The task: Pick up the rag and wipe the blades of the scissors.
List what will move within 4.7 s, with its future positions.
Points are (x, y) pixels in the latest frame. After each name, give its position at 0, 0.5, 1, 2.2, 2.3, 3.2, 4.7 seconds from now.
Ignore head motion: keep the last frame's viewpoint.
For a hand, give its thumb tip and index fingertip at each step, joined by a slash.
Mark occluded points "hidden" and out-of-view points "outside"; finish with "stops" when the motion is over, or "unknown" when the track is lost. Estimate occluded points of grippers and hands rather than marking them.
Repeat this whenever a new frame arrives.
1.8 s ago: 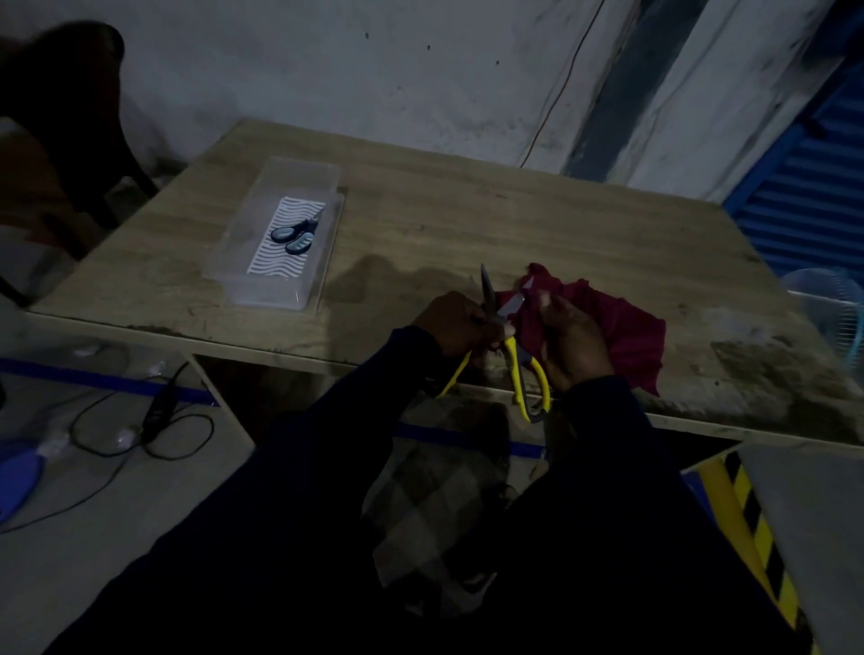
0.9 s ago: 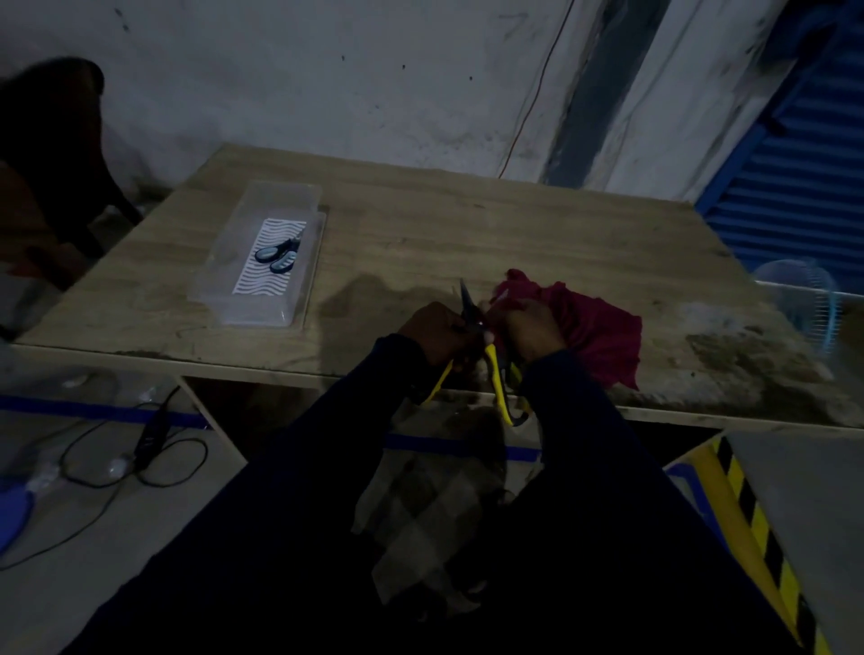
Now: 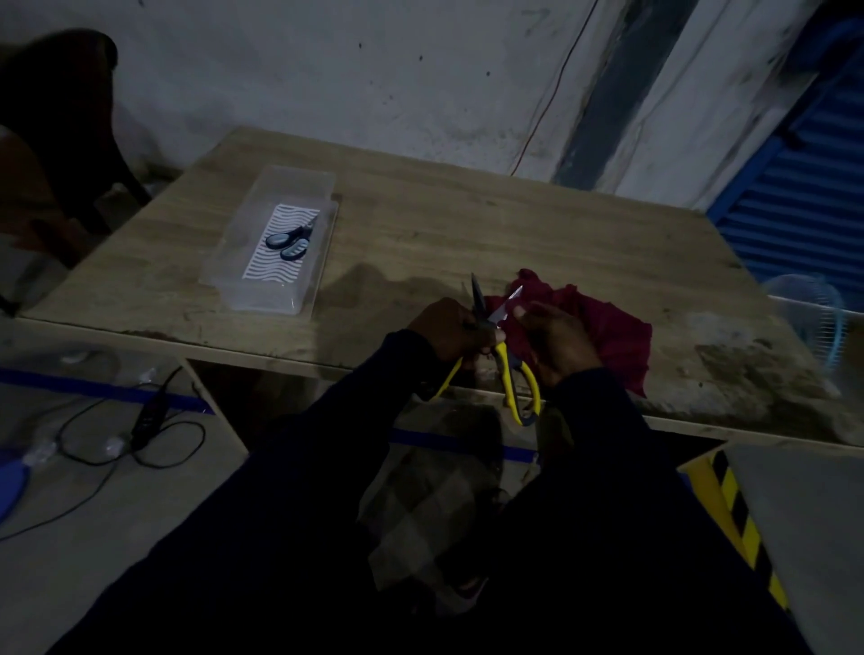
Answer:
right hand: (515, 313)/(511, 306) (501, 314)/(495, 312) (494, 314)/(493, 310) (512, 309)/(511, 305) (504, 311)/(503, 311) (533, 302)/(539, 300) (551, 312)/(542, 306)

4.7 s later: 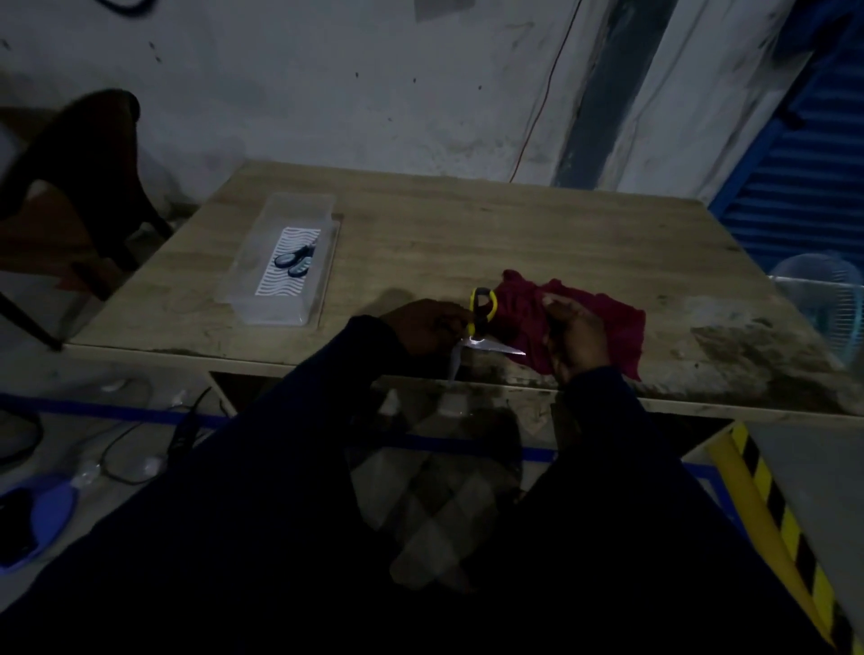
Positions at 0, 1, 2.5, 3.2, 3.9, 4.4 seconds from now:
yellow-handled scissors: (474, 331) (468, 300) (480, 277) (470, 282) (476, 284) (478, 289)
dark red rag: (587, 324) (564, 325) (587, 323) (567, 328) stops
left hand: (454, 342)/(464, 319) (464, 314)/(460, 287) (483, 288)/(480, 307) (467, 296)/(470, 311) (480, 298)/(477, 319) (478, 300)/(476, 322)
right hand: (541, 307)/(533, 301) (546, 300)/(541, 298) (511, 319)/(518, 302) (538, 306)/(539, 304) (478, 303)/(486, 314) (472, 308)/(487, 314)

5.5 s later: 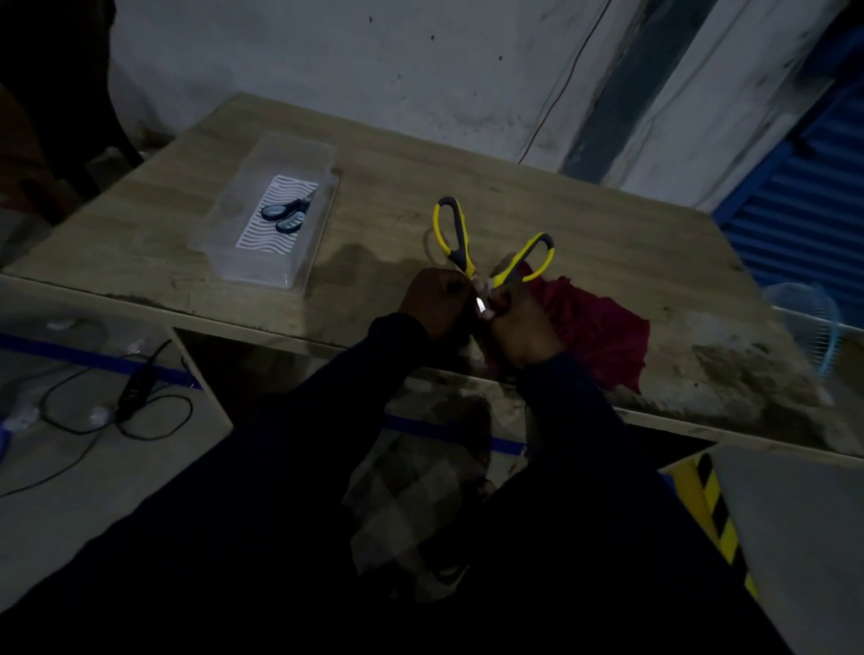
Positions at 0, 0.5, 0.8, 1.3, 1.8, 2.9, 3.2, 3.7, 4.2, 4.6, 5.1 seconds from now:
yellow-handled scissors: (483, 274) (488, 279) (488, 279) (489, 274) (493, 280) (481, 272) (485, 271) (469, 262) (467, 253) (460, 250) (462, 248)
left hand: (473, 295)/(474, 315) (480, 288)/(475, 310) (482, 280)/(475, 310) (483, 281)/(477, 310) (486, 285)/(478, 309) (474, 275)/(466, 303) (480, 276)/(467, 306) (460, 268)/(458, 292) (463, 258)/(461, 290) (455, 255)/(456, 287) (458, 255)/(454, 289)
right hand: (475, 302)/(487, 309) (480, 287)/(490, 318) (499, 326)/(490, 311) (510, 314)/(500, 307) (484, 289)/(494, 300) (486, 328)/(486, 323) (490, 308)/(499, 306) (482, 333)/(489, 306) (494, 316)/(497, 307) (489, 307)/(509, 279) (512, 295)/(513, 292)

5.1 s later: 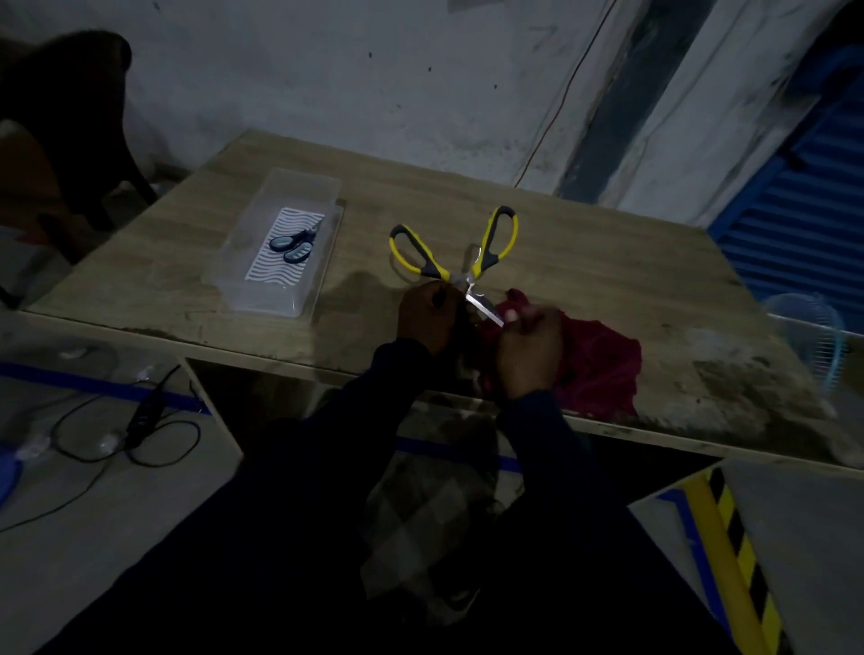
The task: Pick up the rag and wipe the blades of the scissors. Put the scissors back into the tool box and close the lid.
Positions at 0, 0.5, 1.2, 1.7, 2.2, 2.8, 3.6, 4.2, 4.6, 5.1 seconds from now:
yellow-handled scissors: (463, 274) (445, 271) (436, 266) (452, 275) (510, 306) (536, 294) (587, 316) (573, 227) (511, 285) (441, 249)
dark red rag: (581, 361) (569, 355) (570, 358) (557, 342) (553, 332) (597, 314) (700, 334) (713, 354) stops
left hand: (460, 281)/(457, 313) (459, 285)/(465, 291) (454, 286)/(463, 288) (460, 291)/(462, 294) (489, 320)/(494, 321) (508, 306)/(511, 313) (549, 329)/(545, 336) (511, 259)/(485, 246) (478, 289)/(482, 294) (433, 263)/(434, 264)
right hand: (513, 318)/(514, 315) (541, 327)/(537, 326) (470, 331)/(473, 325) (618, 304)/(611, 298) (541, 258)/(540, 266) (643, 283)/(633, 281) (690, 338)/(706, 328) (602, 235)/(605, 218) (510, 343)/(508, 314) (450, 275)/(444, 292)

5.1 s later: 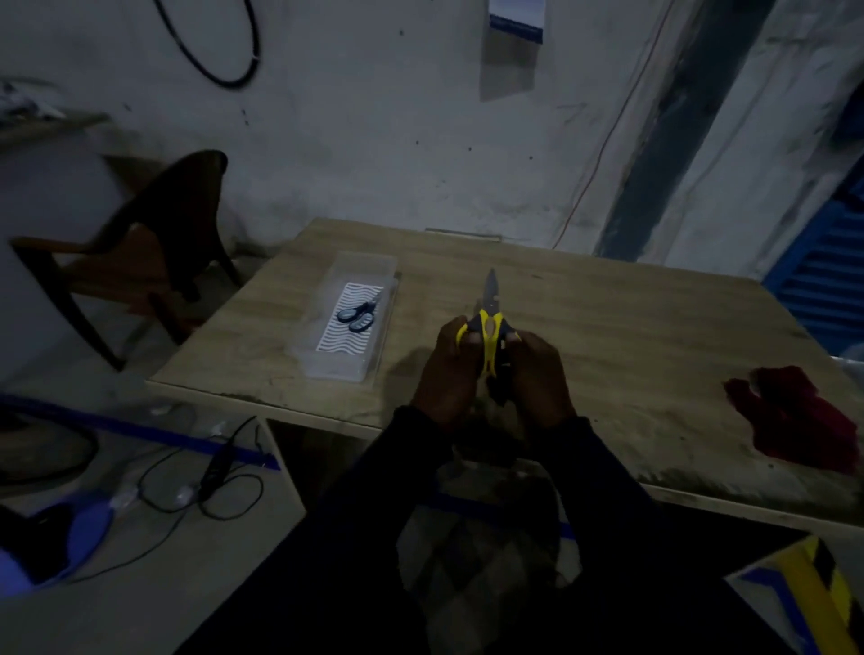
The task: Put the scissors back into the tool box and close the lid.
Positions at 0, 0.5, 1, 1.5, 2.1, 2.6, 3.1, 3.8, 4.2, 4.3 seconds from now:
yellow-handled scissors: (490, 331) (317, 306) (352, 304) (516, 344) (499, 318) (515, 368) stops
clear plastic tool box: (346, 316) (348, 317) (378, 306) (524, 337) (480, 303) (487, 345) (507, 356) (509, 361) (515, 363) (516, 363)
clear plastic lid: hidden hidden hidden hidden (532, 367) (607, 334) (555, 344) (511, 347) (519, 349) (519, 350)
left hand: (482, 334)/(481, 333) (305, 305)/(300, 329) (330, 322)/(329, 343) (491, 355)/(486, 367) (444, 308)/(443, 338) (460, 363)/(455, 368) (464, 348)/(470, 367) (490, 371)/(476, 350) (485, 360)/(478, 346) (485, 361)/(475, 348)
right hand: (497, 342)/(491, 357) (339, 311)/(341, 312) (356, 329)/(366, 323) (517, 369)/(527, 357) (484, 441)/(500, 418) (652, 376)/(643, 359) (563, 378)/(570, 377) (551, 390)/(553, 354) (544, 339)/(567, 327) (550, 317)/(564, 310)

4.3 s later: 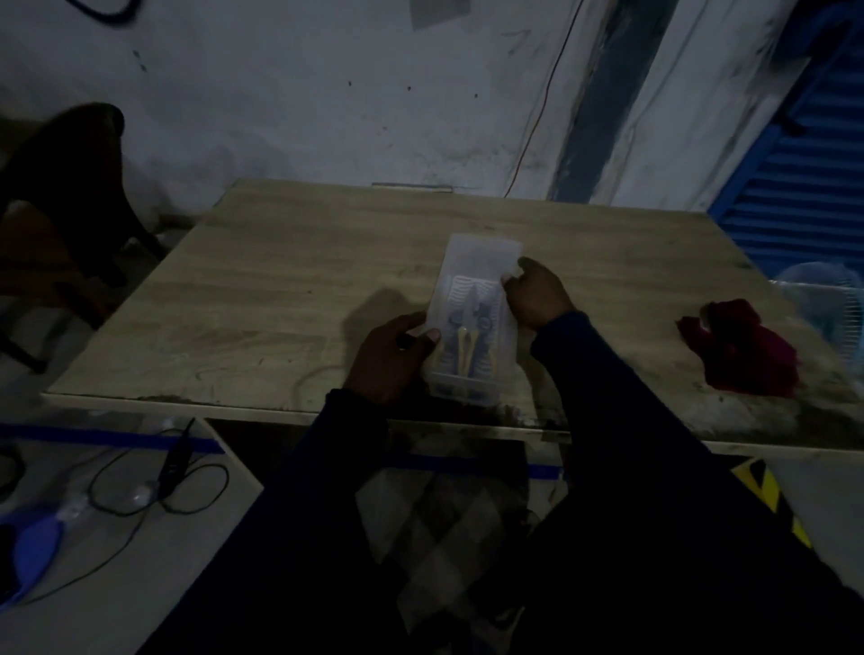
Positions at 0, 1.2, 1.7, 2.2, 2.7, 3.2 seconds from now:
yellow-handled scissors: (466, 339) (466, 339) (466, 339) (466, 339) (326, 324) (202, 323)
clear plastic tool box: (473, 325) (467, 327) (469, 323) (471, 323) (339, 308) (229, 301)
clear plastic lid: (474, 312) (467, 314) (469, 313) (472, 314) (337, 297) (224, 287)
left hand: (437, 329)/(426, 315) (459, 261)/(438, 246) (459, 254)/(444, 233) (468, 269)/(446, 239) (314, 326)/(313, 291) (198, 305)/(194, 276)
right hand: (503, 273)/(519, 263) (492, 359)/(508, 326) (507, 374)/(511, 333) (527, 360)/(523, 327) (365, 334)/(369, 296) (249, 308)/(266, 273)

